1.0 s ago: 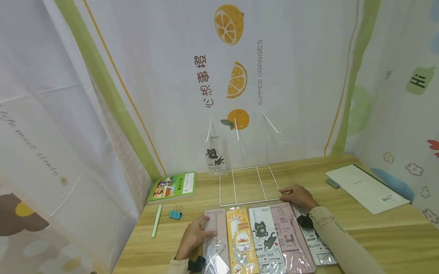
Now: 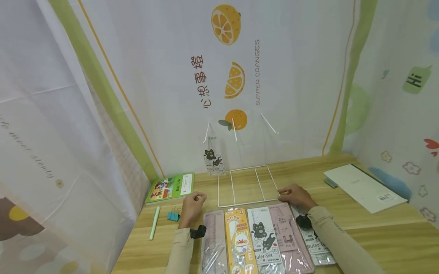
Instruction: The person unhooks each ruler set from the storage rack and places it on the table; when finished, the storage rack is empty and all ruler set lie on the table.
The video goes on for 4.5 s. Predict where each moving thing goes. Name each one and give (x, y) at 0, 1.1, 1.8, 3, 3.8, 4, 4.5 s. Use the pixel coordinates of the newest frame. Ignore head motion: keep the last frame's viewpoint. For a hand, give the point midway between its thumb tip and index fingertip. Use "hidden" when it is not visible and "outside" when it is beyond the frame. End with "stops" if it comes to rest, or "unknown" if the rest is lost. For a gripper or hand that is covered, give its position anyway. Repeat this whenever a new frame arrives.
white ruler set with black cats: (213, 157) (213, 157) (217, 158) (216, 171) (207, 179) (204, 182) (194, 235)
left hand: (205, 197) (204, 157) (207, 153) (206, 160) (200, 166) (196, 168) (189, 217)

